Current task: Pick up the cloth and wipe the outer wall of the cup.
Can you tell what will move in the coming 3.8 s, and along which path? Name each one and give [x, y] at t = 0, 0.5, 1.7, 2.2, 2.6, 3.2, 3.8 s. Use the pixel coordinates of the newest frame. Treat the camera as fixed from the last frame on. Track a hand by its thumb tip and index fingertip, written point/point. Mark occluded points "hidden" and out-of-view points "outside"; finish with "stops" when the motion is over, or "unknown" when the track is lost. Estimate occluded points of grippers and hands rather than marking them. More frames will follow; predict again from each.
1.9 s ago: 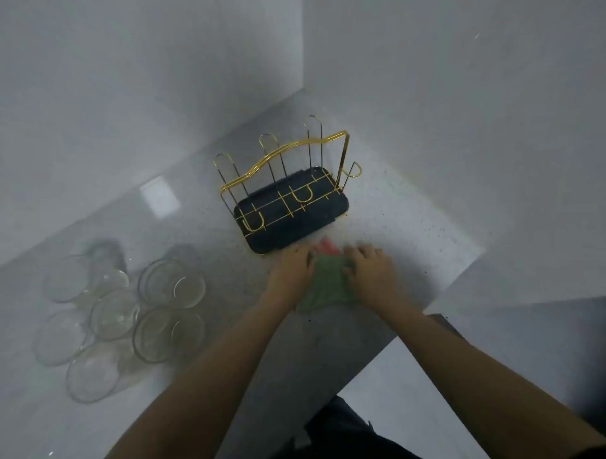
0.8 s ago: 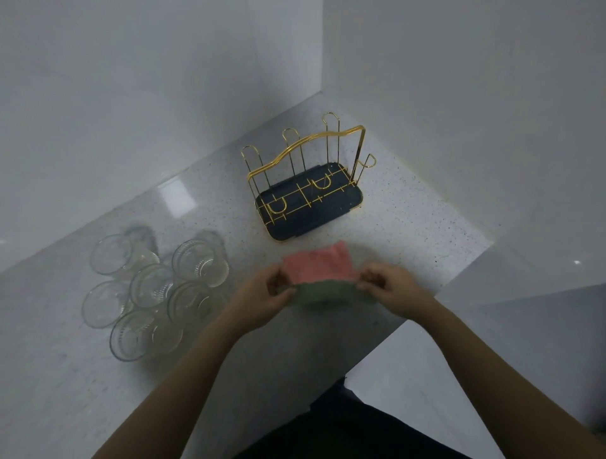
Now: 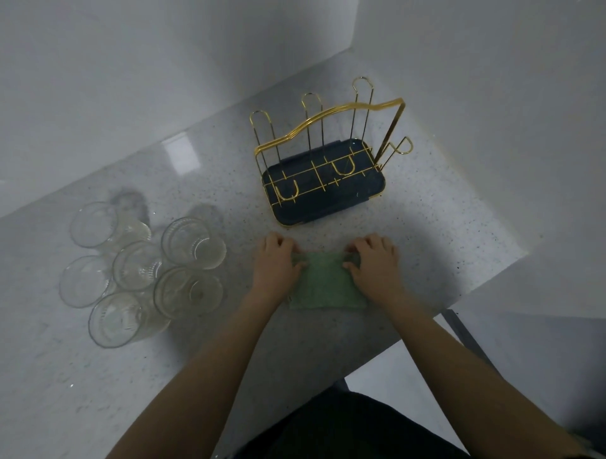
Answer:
green and pink cloth: [327, 281] [277, 283] [228, 309] [176, 357] outside [122, 350] [102, 382]
ribbed clear glass cup: [187, 292] [187, 292] [191, 292] [167, 327] [87, 369] [80, 416] [65, 422]
left hand: [304, 258]/[295, 246] [242, 258]/[238, 250] [202, 319]/[174, 267] [130, 346]/[132, 279] [27, 380]/[113, 322] [20, 395]/[81, 411] [24, 452]/[81, 397]
right hand: [346, 259]/[351, 245] [289, 256]/[290, 259] [241, 282]/[244, 297] [168, 327]/[162, 313] outside/[6, 402] [118, 373]/[129, 318] [92, 414]/[105, 338]

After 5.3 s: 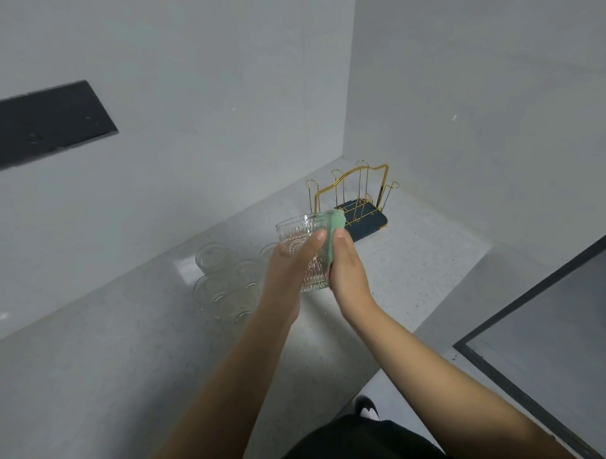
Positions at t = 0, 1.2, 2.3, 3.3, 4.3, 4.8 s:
green and pink cloth: [334, 230] [328, 239] [313, 272] [310, 283] [312, 272] [321, 266]
ribbed clear glass cup: [306, 253] [299, 248] [315, 266] [313, 271] [310, 268] [311, 258]
left hand: [324, 234]/[329, 226] [305, 229]/[319, 235] [294, 234]/[311, 267] [295, 239]/[323, 261] [299, 248]/[316, 253] [300, 245]/[301, 239]
right hand: [336, 226]/[323, 215] [326, 236]/[325, 214] [302, 295]/[286, 282] [300, 303]/[287, 289] [301, 280]/[292, 277] [309, 268]/[295, 262]

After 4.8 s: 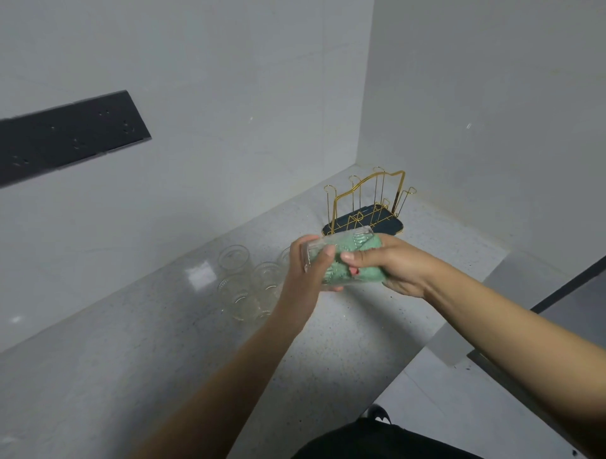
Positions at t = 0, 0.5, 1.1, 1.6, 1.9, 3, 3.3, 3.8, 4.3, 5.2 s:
green and pink cloth: [352, 264] [351, 268] [347, 284] [354, 302] [351, 310] [377, 239] [374, 243] [374, 249] [382, 234] [391, 221]
ribbed clear glass cup: [341, 257] [341, 265] [340, 273] [337, 309] [336, 315] [337, 257] [342, 267] [351, 284] [355, 259] [363, 241]
left hand: [331, 243]/[329, 239] [334, 248]/[337, 247] [328, 245]/[354, 268] [365, 291]/[371, 299] [365, 294]/[372, 309] [345, 236]/[358, 240] [351, 249]/[370, 248] [357, 246]/[387, 278] [343, 248]/[363, 260] [348, 230]/[366, 240]
right hand: [342, 265]/[326, 261] [334, 266]/[327, 271] [346, 310]/[328, 290] [359, 329]/[343, 319] [357, 330]/[339, 324] [390, 231]/[356, 233] [401, 224]/[375, 256] [379, 216]/[367, 256] [398, 203]/[378, 244] [405, 193]/[393, 228]

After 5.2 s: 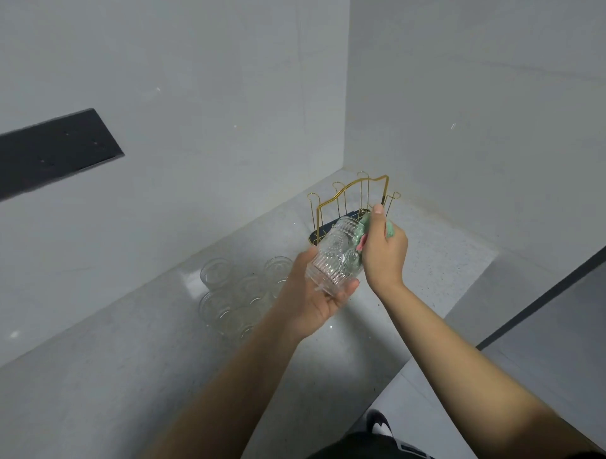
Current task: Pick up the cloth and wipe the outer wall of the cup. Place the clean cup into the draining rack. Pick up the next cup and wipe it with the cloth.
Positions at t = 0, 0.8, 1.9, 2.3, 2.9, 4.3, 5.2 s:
green and pink cloth: [365, 234] [387, 202] [376, 219] [379, 225] [374, 232] [317, 247] [308, 268]
ribbed clear glass cup: [338, 256] [364, 217] [340, 209] [344, 226] [344, 226] [340, 234] [340, 234]
ribbed clear glass cup: [278, 274] [278, 274] [278, 274] [278, 274] [278, 274] [310, 267] [282, 274]
left hand: [321, 244]/[341, 253] [372, 223]/[355, 218] [350, 212]/[328, 192] [355, 231]/[333, 211] [350, 234]/[327, 217] [301, 254]/[278, 241] [274, 237]/[298, 250]
right hand: [378, 205]/[367, 241] [393, 181]/[390, 205] [387, 195]/[379, 209] [388, 201]/[380, 216] [384, 208]/[376, 224] [328, 228]/[308, 248] [294, 257]/[294, 231]

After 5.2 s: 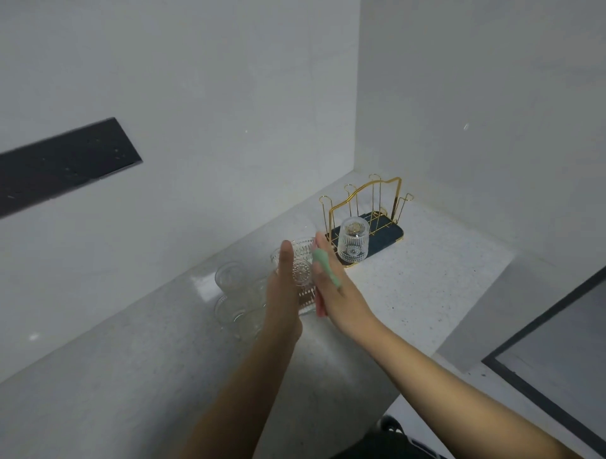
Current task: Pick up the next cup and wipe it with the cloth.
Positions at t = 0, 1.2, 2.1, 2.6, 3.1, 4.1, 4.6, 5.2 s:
green and pink cloth: [324, 270] [358, 234] [349, 228] [350, 230] [359, 230] [348, 228] [338, 237] [344, 237]
ribbed clear glass cup: [298, 276] [317, 253] [323, 253] [318, 240] [321, 247] [314, 250] [308, 245] [316, 234]
left hand: [291, 239]/[313, 253] [332, 259]/[307, 247] [311, 242]/[332, 251] [297, 240]/[328, 236] [322, 241]/[317, 243] [313, 227]/[305, 234] [308, 234]/[311, 232] [305, 231]/[303, 221]
right hand: [311, 259]/[310, 233] [350, 218]/[345, 218] [348, 205]/[337, 228] [338, 215]/[347, 194] [353, 208]/[345, 214] [347, 209]/[329, 226] [325, 220]/[321, 225] [327, 224]/[337, 211]

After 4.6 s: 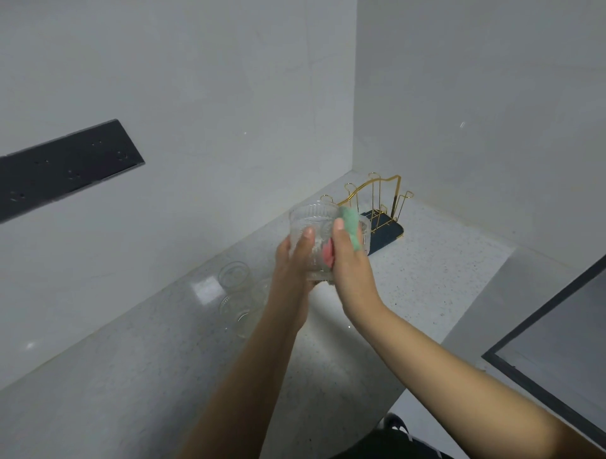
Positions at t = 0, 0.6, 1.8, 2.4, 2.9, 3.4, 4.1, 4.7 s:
green and pink cloth: [346, 232] [351, 232] [338, 273] [328, 285] [325, 282] [327, 275] [335, 279] [334, 277]
ribbed clear glass cup: [315, 241] [323, 230] [329, 269] [326, 277] [327, 278] [330, 273] [336, 273] [336, 274]
left hand: [317, 229]/[317, 228] [313, 227]/[309, 218] [317, 248]/[337, 265] [304, 248]/[339, 276] [309, 251]/[341, 278] [310, 249]/[329, 265] [322, 245]/[328, 258] [316, 246]/[352, 272]
right hand: [333, 215]/[328, 221] [334, 220]/[343, 207] [328, 244]/[341, 276] [323, 307]/[313, 294] [316, 296]/[312, 293] [318, 279]/[313, 279] [322, 269]/[310, 270] [325, 292]/[319, 295]

